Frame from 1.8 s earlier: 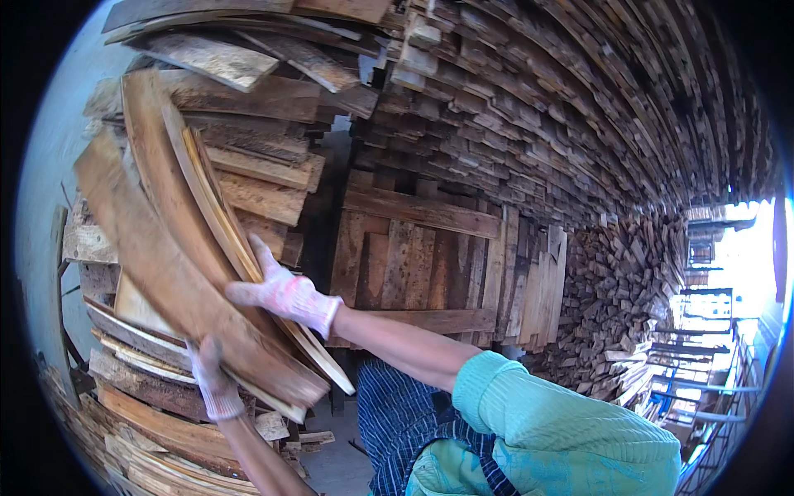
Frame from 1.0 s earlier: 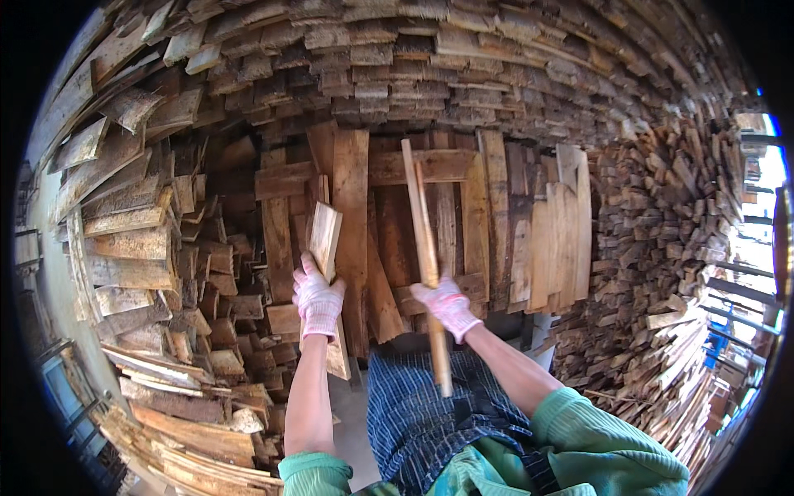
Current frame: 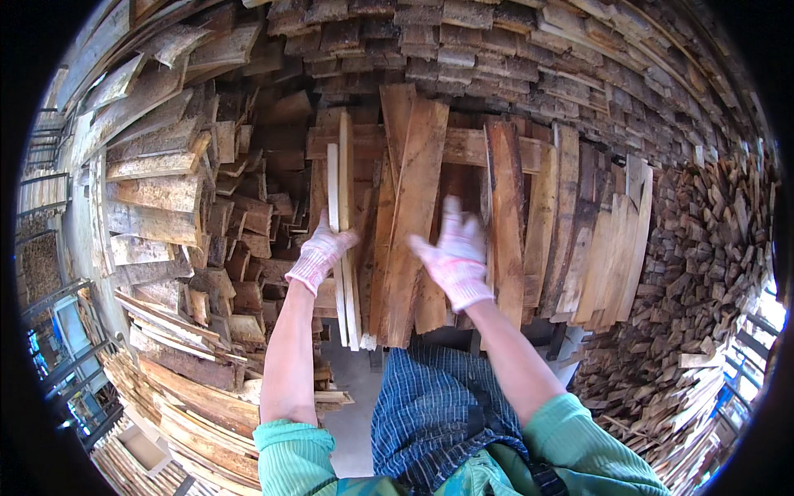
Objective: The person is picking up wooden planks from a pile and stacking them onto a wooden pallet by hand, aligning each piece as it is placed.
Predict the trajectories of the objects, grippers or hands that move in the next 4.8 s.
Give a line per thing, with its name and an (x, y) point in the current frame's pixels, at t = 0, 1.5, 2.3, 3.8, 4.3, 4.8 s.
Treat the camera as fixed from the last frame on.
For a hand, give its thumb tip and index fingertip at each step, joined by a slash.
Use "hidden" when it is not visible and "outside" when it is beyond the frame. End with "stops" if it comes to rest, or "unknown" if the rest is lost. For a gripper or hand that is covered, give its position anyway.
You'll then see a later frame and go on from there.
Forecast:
orange-brown plank with dark edge: (506, 217) (592, 232) (601, 179) (593, 175) stops
dark reddish-brown plank: (399, 136) (450, 209) (464, 220) (566, 349) (606, 309) (607, 323)
left hand: (353, 237)/(318, 208) (457, 237)/(426, 195) (461, 225)/(416, 202) (564, 358)/(566, 345) (535, 341)/(532, 321) (469, 290)/(478, 258)
right hand: (415, 241)/(458, 199) (596, 263)/(592, 218) (607, 184)/(587, 161) (582, 377)/(563, 342) (606, 326)/(596, 305) (606, 338)/(596, 320)

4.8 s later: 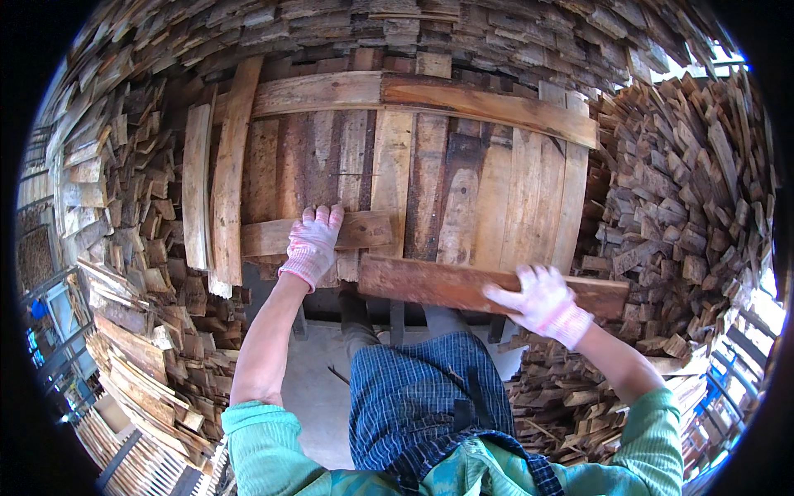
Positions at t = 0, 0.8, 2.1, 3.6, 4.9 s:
dark reddish-brown plank: (490, 289) (462, 271) (415, 268) stops
bunch of short pale planks: (196, 186) (196, 186) (221, 163) (207, 165) (207, 165)
long tan plank with dark back: (231, 167) (231, 167) (320, 149) (288, 154) (213, 166)
left hand: (327, 242)/(336, 208) (322, 242)/(334, 214) (238, 178)/(212, 154) (112, 175)/(97, 175) (99, 198)/(113, 183)
right hand: (513, 313)/(487, 286) (486, 283)/(458, 273) (325, 182)/(364, 158) (286, 147)/(302, 121) (94, 184)/(96, 145)

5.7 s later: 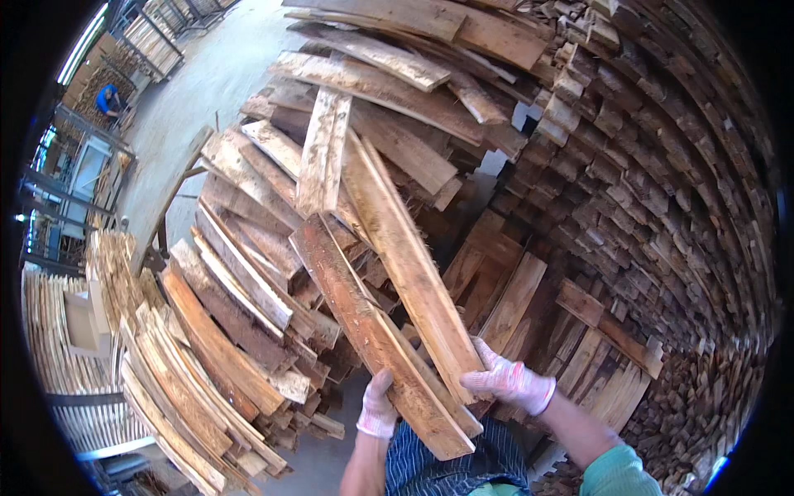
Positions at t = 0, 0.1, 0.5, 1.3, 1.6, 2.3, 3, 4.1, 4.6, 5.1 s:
rust-colored speckled plank: (378, 335) (382, 336) (401, 365) (445, 294) (450, 293) (447, 289) (462, 274) (439, 306) stops
bunch of long yellowish planks: (407, 260) (409, 264) (429, 299) (547, 347) (546, 346) (542, 359) (524, 335) (516, 336) stops
pale mottled plank: (324, 149) (324, 149) (324, 149) (324, 149) (324, 149) (324, 149) (324, 149) (317, 64) (355, 149) (331, 149)
bunch of light tan planks: hidden hidden hidden hidden hidden hidden (317, 209) (316, 184) (302, 158) (310, 161)
left hand: (410, 381)/(423, 358) (392, 373)/(410, 354) (443, 416)/(431, 392) (442, 312)/(420, 290) (447, 293)/(428, 277) (444, 282)/(427, 270) (456, 278)/(438, 267) (330, 199)/(294, 202) (312, 156)/(323, 180) (340, 170)/(299, 180)
right hand: (438, 364)/(457, 312) (458, 371)/(464, 331) (461, 385)/(467, 343) (554, 340)/(571, 338) (547, 339)/(569, 344) (538, 340)/(568, 339) (534, 317)/(544, 320) (348, 100)/(366, 80) (380, 231)/(383, 173) (360, 229)/(351, 194)

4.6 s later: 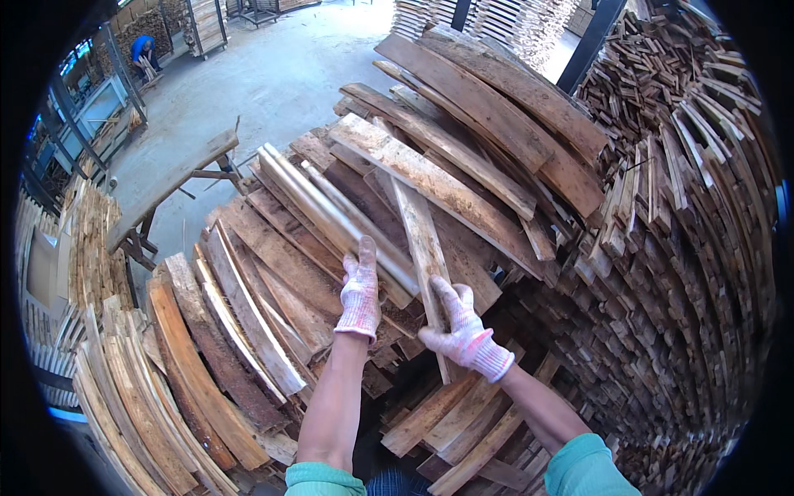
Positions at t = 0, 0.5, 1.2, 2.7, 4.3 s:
pale mottled plank: (424, 254) (392, 243) hidden hidden hidden
wide gray-tan plank: (440, 192) (440, 192) (402, 213) (288, 311) (551, 481)
bunch of light tan planks: (335, 223) (347, 231) (356, 245) (325, 263) (561, 485)
left hand: (366, 239)/(355, 256) (390, 262)/(334, 250) (364, 219)/(321, 233) (285, 292)/(297, 288) outside/(513, 481)
right hand: (421, 334)/(434, 278) (398, 326)/(398, 290) (411, 236)/(421, 232) (334, 314)/(370, 281) (564, 489)/(575, 484)

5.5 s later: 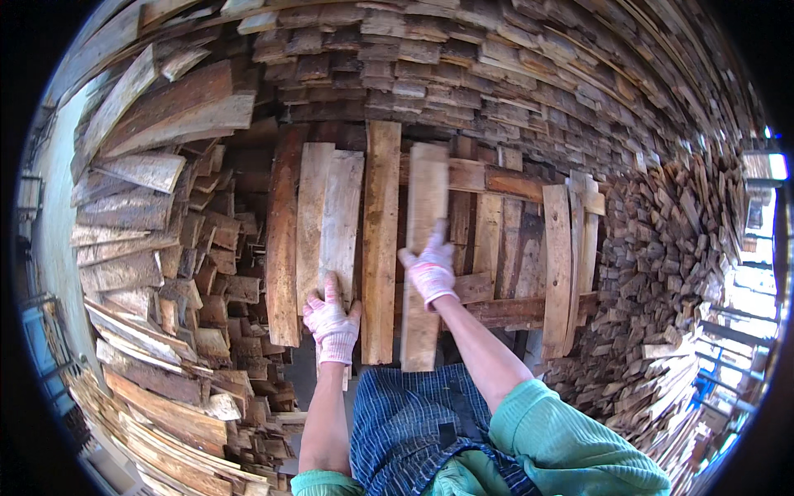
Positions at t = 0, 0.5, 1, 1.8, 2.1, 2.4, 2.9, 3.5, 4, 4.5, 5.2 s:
rust-colored speckled plank: (282, 236) (282, 236) (282, 236) (281, 234) (256, 236) (268, 213) (276, 231) stops
wide gray-tan plank: (340, 242) (419, 243) (452, 239) (444, 221) stops
bunch of light tan planks: (564, 260) (564, 260) (561, 264) (569, 262) (569, 262) (569, 262) (572, 264) (545, 255) (572, 250) (560, 254) (524, 245)
light tan knotty plank: (426, 254) (557, 270) (563, 275) (474, 237) (467, 239) stops
left hand: (355, 307)/(326, 272) (430, 307)/(402, 274) (465, 275)/(445, 242) (274, 257)/(260, 246) (252, 271)/(248, 251) (278, 242)/(253, 220) (425, 244)/(422, 217) (428, 250)/(422, 223) (435, 252)/(429, 222) (428, 251)/(426, 222) (446, 250)/(437, 219)
right hand: (402, 252)/(446, 223) (537, 270)/(573, 245) (546, 286)/(572, 249) (468, 221)/(493, 202) (453, 234)/(482, 214) (526, 237)/(547, 221) (563, 299)/(582, 264) (532, 272)/(555, 242) (488, 246)/(499, 222) (537, 262)/(573, 240) (530, 246)/(541, 236)

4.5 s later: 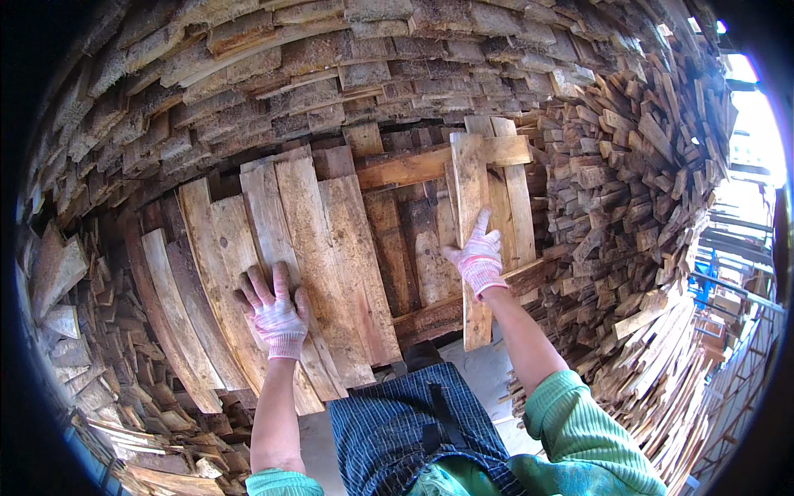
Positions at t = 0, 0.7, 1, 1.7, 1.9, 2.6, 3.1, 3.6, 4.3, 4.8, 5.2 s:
bunch of light tan planks: (473, 236) (423, 235) (409, 228) hidden hidden hidden hidden hidden hidden hidden hidden
bunch of bark-faced brown planks: hidden hidden hidden (66, 251) (62, 273) (95, 403) (98, 404) (109, 405) (114, 424) stops
bunch of gray-brown planks: hidden hidden hidden hidden hidden hidden (36, 269) (37, 298) (77, 310) (106, 364) (100, 383)
narrow tan plank: hidden hidden hidden (65, 307) (65, 307) (65, 307) (65, 307) (65, 307) (67, 323) (95, 399) (110, 423)
left hand: (295, 290)/(277, 264) (307, 289)/(281, 262) (314, 289)/(284, 265) (68, 249)/(87, 225) (64, 273)/(77, 249) (129, 425)/(127, 436) (131, 424)/(128, 436) (133, 422)/(134, 429) (78, 336)/(71, 338) (144, 430)/(118, 432) (118, 438)/(110, 430)
right hand: (447, 249)/(491, 208) (430, 234)/(448, 212) (406, 231)/(435, 212) (69, 228)/(67, 191) (83, 279)/(70, 238) unknown

